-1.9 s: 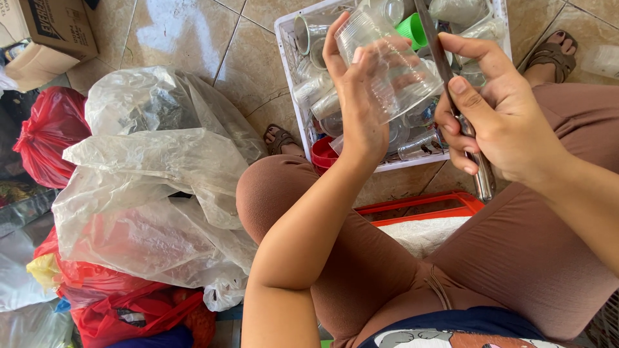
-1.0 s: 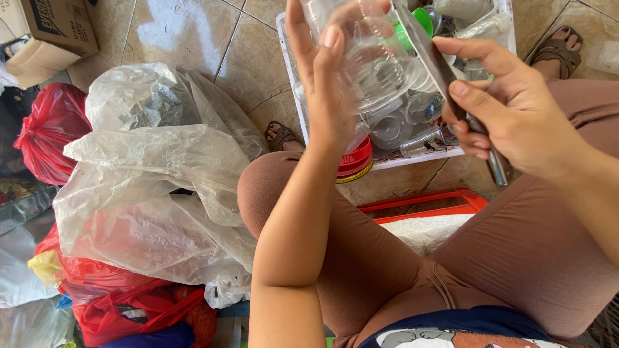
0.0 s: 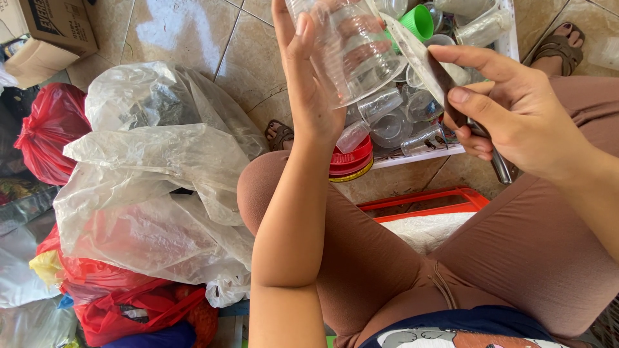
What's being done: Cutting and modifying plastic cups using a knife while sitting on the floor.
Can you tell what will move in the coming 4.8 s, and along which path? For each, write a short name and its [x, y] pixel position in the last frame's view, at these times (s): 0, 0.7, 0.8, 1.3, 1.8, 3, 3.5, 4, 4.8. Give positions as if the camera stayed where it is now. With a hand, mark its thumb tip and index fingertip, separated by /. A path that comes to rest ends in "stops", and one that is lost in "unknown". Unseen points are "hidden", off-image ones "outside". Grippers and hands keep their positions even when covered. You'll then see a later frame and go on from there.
clear plastic cup: [348, 46] [360, 44] [367, 46] [365, 44] [386, 48] [361, 43] [392, 66] [411, 60] [418, 59]
knife with brown handle: [447, 93] [450, 90] [450, 90] [450, 92] [456, 86] [451, 88] [492, 73] [509, 67] [515, 72]
left hand: [310, 33]/outside [315, 20]/outside [325, 21]/outside [327, 22]/outside [351, 31]/outside [330, 36]/outside [372, 54]/outside [381, 37]/[390, 4] [385, 35]/[402, 13]
right hand: [456, 100]/[433, 51] [456, 93]/[433, 43] [457, 92]/[432, 42] [458, 93]/[430, 43] [461, 84]/[436, 30] [459, 96]/[430, 44] [466, 100]/[476, 41] [465, 105]/[491, 33] [478, 91]/[497, 33]

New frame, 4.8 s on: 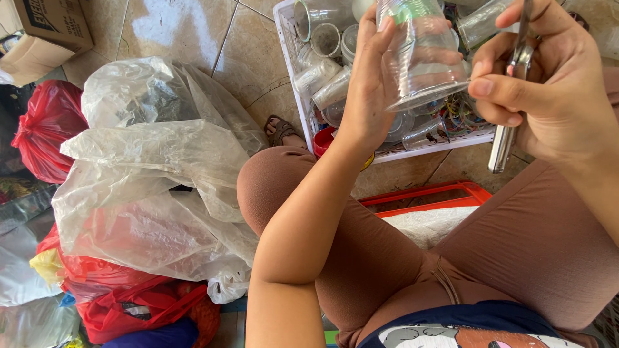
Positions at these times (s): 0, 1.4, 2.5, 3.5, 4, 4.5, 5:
clear plastic cup: [420, 52] [350, 35] [345, 40] [335, 35] [347, 35] [340, 27] [343, 27]
knife with brown handle: [519, 64] [450, 87] [454, 87] [451, 88] [451, 87] [451, 83] [446, 80]
left hand: [386, 28]/[404, 4] [304, 18]/outside [303, 27]/outside [291, 36]/outside [310, 34]/outside [302, 31]/outside [310, 26]/outside
right hand: [481, 85]/[501, 24] [459, 92]/[421, 58] [461, 85]/[425, 52] [467, 93]/[435, 62] [467, 92]/[432, 66] [462, 88]/[429, 57] [452, 83]/[424, 29]

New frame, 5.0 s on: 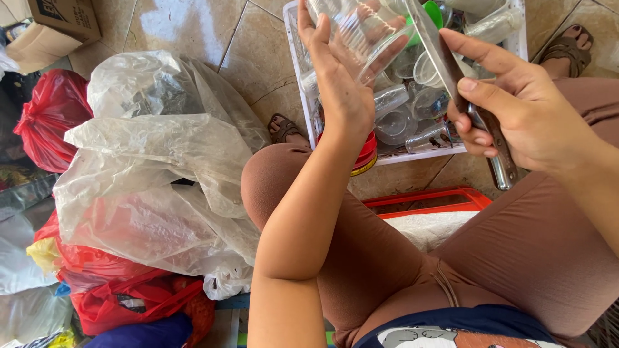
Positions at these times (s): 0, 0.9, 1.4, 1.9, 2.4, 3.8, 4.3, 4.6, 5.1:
clear plastic cup: [356, 29] [391, 40] [383, 35] [370, 31] [376, 26] [390, 31] [380, 27] [385, 26] [400, 32]
knife with brown handle: [457, 85] [468, 75] [463, 78] [461, 80] [472, 79] [465, 74] [460, 76] [463, 73] [472, 67]
left hand: [324, 26]/outside [365, 35]/[343, 1] [354, 30]/outside [334, 24]/outside [349, 15]/outside [369, 18]/outside [354, 16]/outside [359, 17]/outside [384, 23]/outside
right hand: [463, 88]/[437, 34] [474, 75]/[451, 18] [471, 80]/[446, 25] [469, 81]/[444, 30] [479, 78]/[451, 23] [474, 77]/[452, 19] [470, 82]/[449, 26] [472, 80]/[453, 23] [478, 71]/[460, 15]

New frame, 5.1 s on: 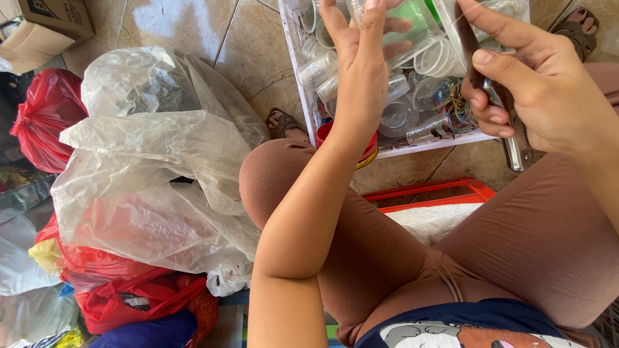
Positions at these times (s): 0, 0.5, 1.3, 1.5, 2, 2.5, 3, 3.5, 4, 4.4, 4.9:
clear plastic cup: [397, 21] [409, 28] [390, 21] [398, 24] [384, 22] [386, 15] [399, 17] [395, 18] [379, 13] [381, 14] [399, 20]
knife with brown handle: [472, 56] [475, 53] [464, 64] [466, 63] [461, 64] [474, 59] [473, 58] [470, 60] [464, 63] [464, 63] [468, 58]
left hand: [380, 12]/outside [393, 15]/outside [372, 10]/outside [377, 13]/outside [362, 15]/outside [369, 13]/outside [387, 17]/outside [388, 16]/outside [373, 12]/outside [363, 11]/outside [392, 15]/outside
right hand: [478, 60]/[458, 1] [481, 55]/outside [471, 67]/[447, 10] [471, 68]/[449, 9] [468, 67]/[448, 10] [484, 59]/[456, 0] [481, 57]/[455, 1] [477, 60]/[453, 2] [472, 65]/[444, 8] [472, 66]/[444, 8] [474, 63]/[452, 3]

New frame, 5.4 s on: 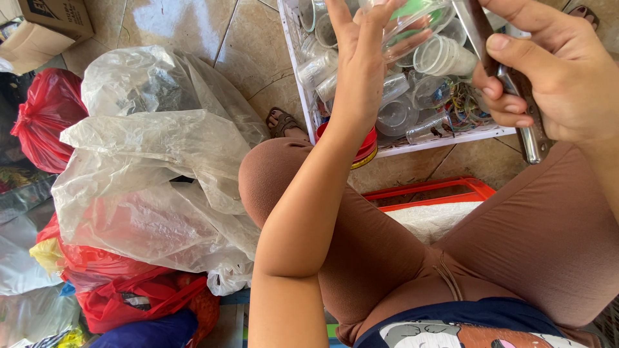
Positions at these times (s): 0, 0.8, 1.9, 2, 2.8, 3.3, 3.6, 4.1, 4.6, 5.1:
clear plastic cup: [406, 12] [413, 13] [389, 11] [388, 11] [402, 17] [404, 13] [401, 17] [401, 16] [399, 14] [409, 16]
knife with brown handle: [486, 46] [479, 49] [471, 52] [471, 55] [475, 52] [481, 48] [484, 48] [478, 51] [473, 52] [485, 46]
left hand: [387, 13]/outside [398, 18]/outside [387, 10]/outside [387, 12]/outside [417, 21]/outside [402, 16]/outside [387, 12]/outside [385, 11]/outside [395, 15]/outside [393, 16]/outside
right hand: [496, 45]/outside [486, 46]/outside [481, 54]/outside [481, 55]/outside [483, 54]/outside [490, 47]/outside [493, 45]/outside [483, 49]/outside [484, 53]/[459, 1] [492, 43]/outside

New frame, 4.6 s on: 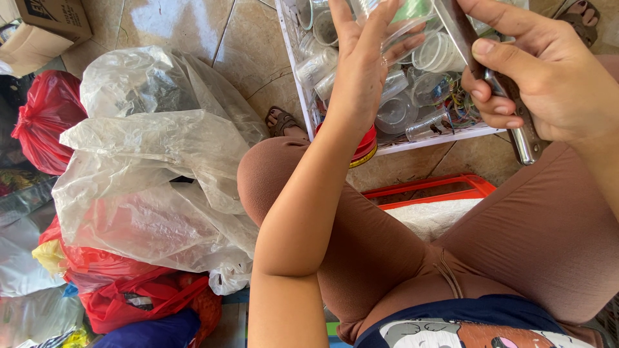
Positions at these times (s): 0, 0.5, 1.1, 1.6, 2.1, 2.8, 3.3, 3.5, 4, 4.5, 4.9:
clear plastic cup: [395, 14] [405, 15] [403, 15] [410, 16] [413, 19] [404, 12] [403, 14] [404, 13] [413, 14] [427, 17] [402, 12]
knife with brown handle: [470, 50] [482, 44] [474, 48] [482, 45] [480, 44] [489, 38] [485, 43] [485, 41] [491, 39] [496, 38] [480, 42]
left hand: [391, 14]/outside [388, 15]/outside [391, 11]/outside [416, 21]/outside [423, 25]/outside [391, 9]/outside [398, 12]/outside [401, 14]/outside [417, 19]/outside [431, 26]/outside [404, 13]/outside
right hand: [481, 51]/outside [489, 41]/outside [483, 45]/outside [486, 39]/outside [484, 36]/outside [494, 27]/[474, 15] [490, 30]/outside [491, 28]/outside [496, 24]/[477, 9] [497, 19]/[492, 28] [486, 31]/[469, 7]

